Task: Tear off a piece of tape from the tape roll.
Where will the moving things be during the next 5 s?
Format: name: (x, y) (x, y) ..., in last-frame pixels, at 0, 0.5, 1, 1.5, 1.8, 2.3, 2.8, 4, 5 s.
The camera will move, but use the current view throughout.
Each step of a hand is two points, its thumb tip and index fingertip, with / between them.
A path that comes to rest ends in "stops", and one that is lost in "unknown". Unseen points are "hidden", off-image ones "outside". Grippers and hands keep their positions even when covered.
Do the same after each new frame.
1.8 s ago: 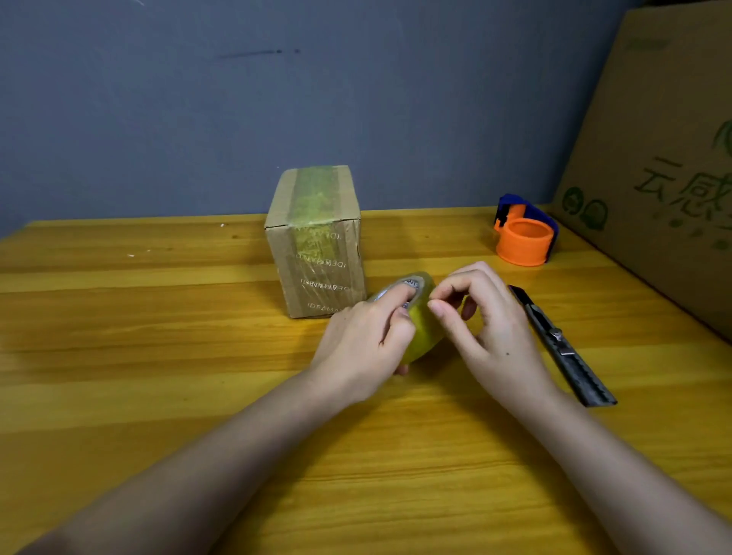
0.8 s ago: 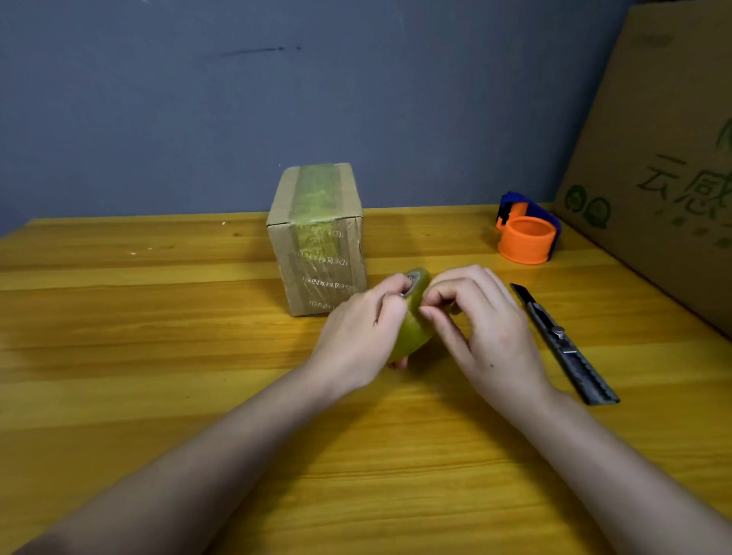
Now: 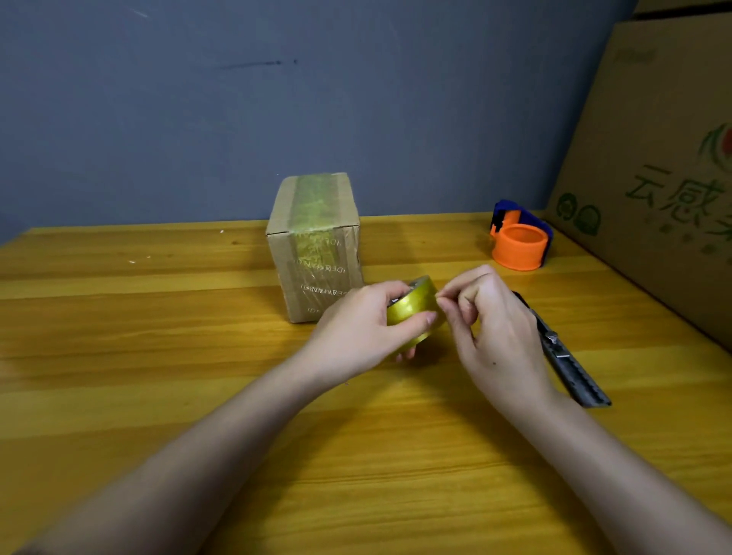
yellowish packing tape roll: (412, 311) (412, 308) (411, 309) (415, 319) (418, 320) (417, 317) (421, 338) (394, 343) (403, 372)
left hand: (442, 315)/(429, 311) (439, 315)/(422, 311) (438, 316)/(420, 313) (437, 325)/(413, 316) (443, 323)/(421, 318) (443, 318)/(412, 330) (438, 333)/(427, 339) (423, 331)/(408, 342) (420, 276)/(372, 277)
right hand: (446, 300)/(466, 314) (437, 307)/(447, 286) (436, 297)/(434, 283) (438, 299)/(446, 303) (444, 299)/(453, 308) (446, 288)/(457, 312) (454, 270)/(471, 301) (471, 224)/(498, 249) (395, 192)/(439, 197)

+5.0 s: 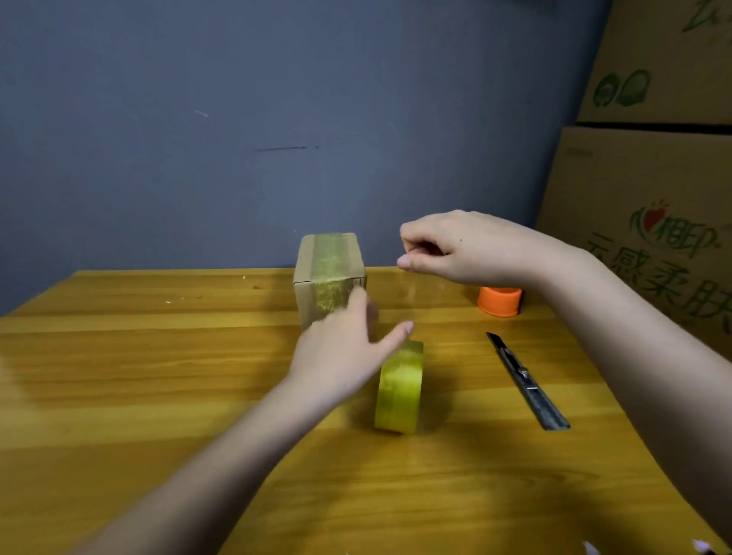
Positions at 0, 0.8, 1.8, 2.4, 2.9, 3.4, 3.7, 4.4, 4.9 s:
left hand: (412, 317)/(377, 317) (410, 272)/(407, 273) (404, 258)/(404, 280) (409, 261)/(403, 282) (402, 261)/(400, 282) (400, 260)/(400, 283) (397, 262)/(400, 283) (407, 263)/(409, 289) (399, 274)/(405, 292)
right hand: (395, 259)/(424, 263) (428, 284)/(438, 253) (433, 282)/(453, 265) (438, 261)/(439, 264) (435, 281)/(459, 263) (437, 286)/(431, 280) (428, 296)/(425, 302) (431, 280)/(426, 272) (433, 280)/(429, 278)

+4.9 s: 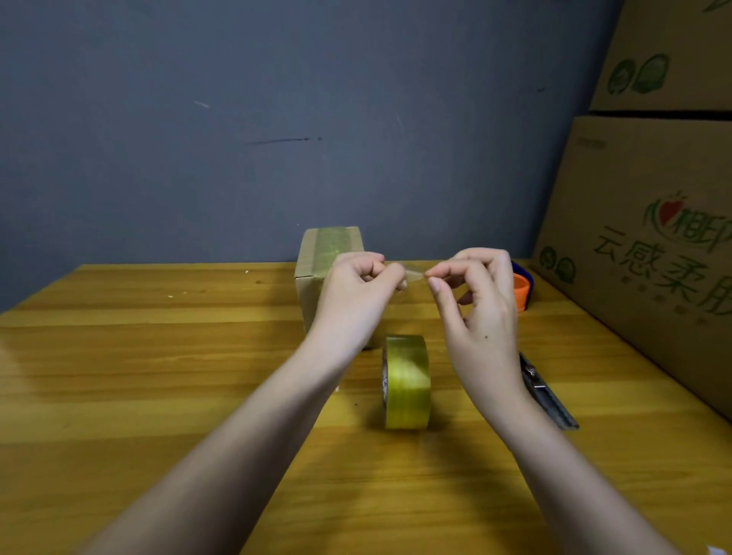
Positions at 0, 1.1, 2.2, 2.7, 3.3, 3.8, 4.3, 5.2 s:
yellowish packing tape roll: (406, 382) (408, 389) (406, 386) (403, 382) (403, 352) (407, 344) (411, 343) (417, 338)
left hand: (403, 269)/(409, 288) (410, 277)/(411, 282) (415, 348)/(408, 366) (421, 341)/(434, 368) (416, 334)/(422, 366) (422, 337)/(421, 363) (423, 347)/(417, 373) (452, 382)/(425, 355)
right hand: (438, 276)/(433, 273) (431, 273)/(427, 269) (425, 268)/(420, 269) (440, 261)/(438, 266) (440, 276)/(435, 280) (431, 288)/(425, 291) (420, 301)/(412, 302) (403, 253)/(377, 278)

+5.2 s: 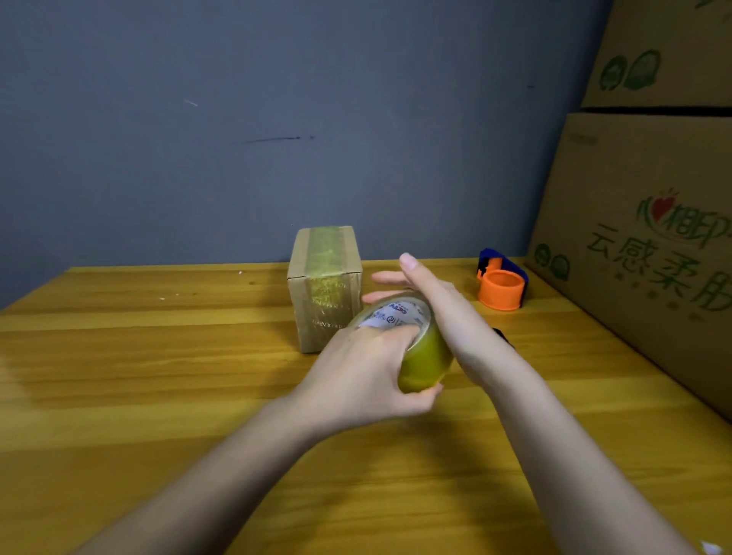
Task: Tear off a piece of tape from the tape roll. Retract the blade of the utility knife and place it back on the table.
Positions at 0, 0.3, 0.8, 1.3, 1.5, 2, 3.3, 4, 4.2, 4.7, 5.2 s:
yellowish packing tape roll: (409, 340) (418, 359) (404, 341) (412, 349) (417, 357) (452, 314) (445, 283) (448, 291) stops
black and silver utility knife: (502, 336) (502, 336) (502, 336) (502, 336) (502, 336) (502, 336) (502, 336) (592, 383) (602, 397) (571, 384) (420, 304)
left hand: (446, 383)/(419, 356) (452, 409)/(429, 377) (442, 375)/(418, 350) (441, 390)/(421, 366) (450, 397)/(426, 366) (469, 331)/(460, 307) (466, 303)/(457, 279) (529, 349)/(523, 347) (544, 356)/(549, 358) (516, 342)/(514, 339) (417, 329)/(419, 349)
right hand: (396, 253)/(369, 278) (398, 266)/(356, 308) (442, 266)/(414, 288) (397, 270)/(365, 308) (399, 287)/(371, 319) (498, 251)/(464, 268) (468, 282)/(465, 268) (520, 342)/(527, 358) (529, 355)/(533, 368) (494, 353)/(506, 363) (401, 310)/(412, 305)

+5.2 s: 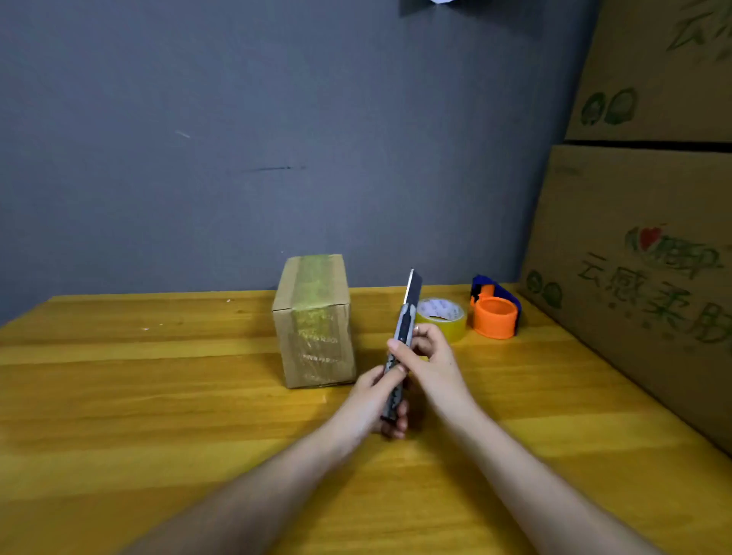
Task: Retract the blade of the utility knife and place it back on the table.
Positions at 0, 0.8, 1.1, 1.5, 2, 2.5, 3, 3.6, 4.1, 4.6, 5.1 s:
black and silver utility knife: (400, 347) (400, 335) (397, 342) (392, 349) (397, 348) (393, 354) (388, 349) (410, 339) (403, 332) (396, 326) (392, 320)
left hand: (406, 363)/(407, 384) (395, 364)/(397, 394) (398, 365)/(401, 393) (397, 373)/(411, 377) (400, 368)/(413, 380) (397, 388)/(408, 386) (402, 384)/(412, 371) (417, 366)/(401, 349) (388, 344)/(390, 342) (385, 335)/(384, 337) (386, 356)/(383, 346)
right hand: (389, 342)/(401, 337) (395, 345)/(384, 354) (394, 344)/(384, 353) (385, 352)/(386, 334) (392, 352)/(388, 329) (382, 368)/(385, 332) (382, 367)/(384, 335) (400, 341)/(414, 325) (401, 335)/(394, 341) (406, 322)/(393, 333) (412, 325)/(406, 340)

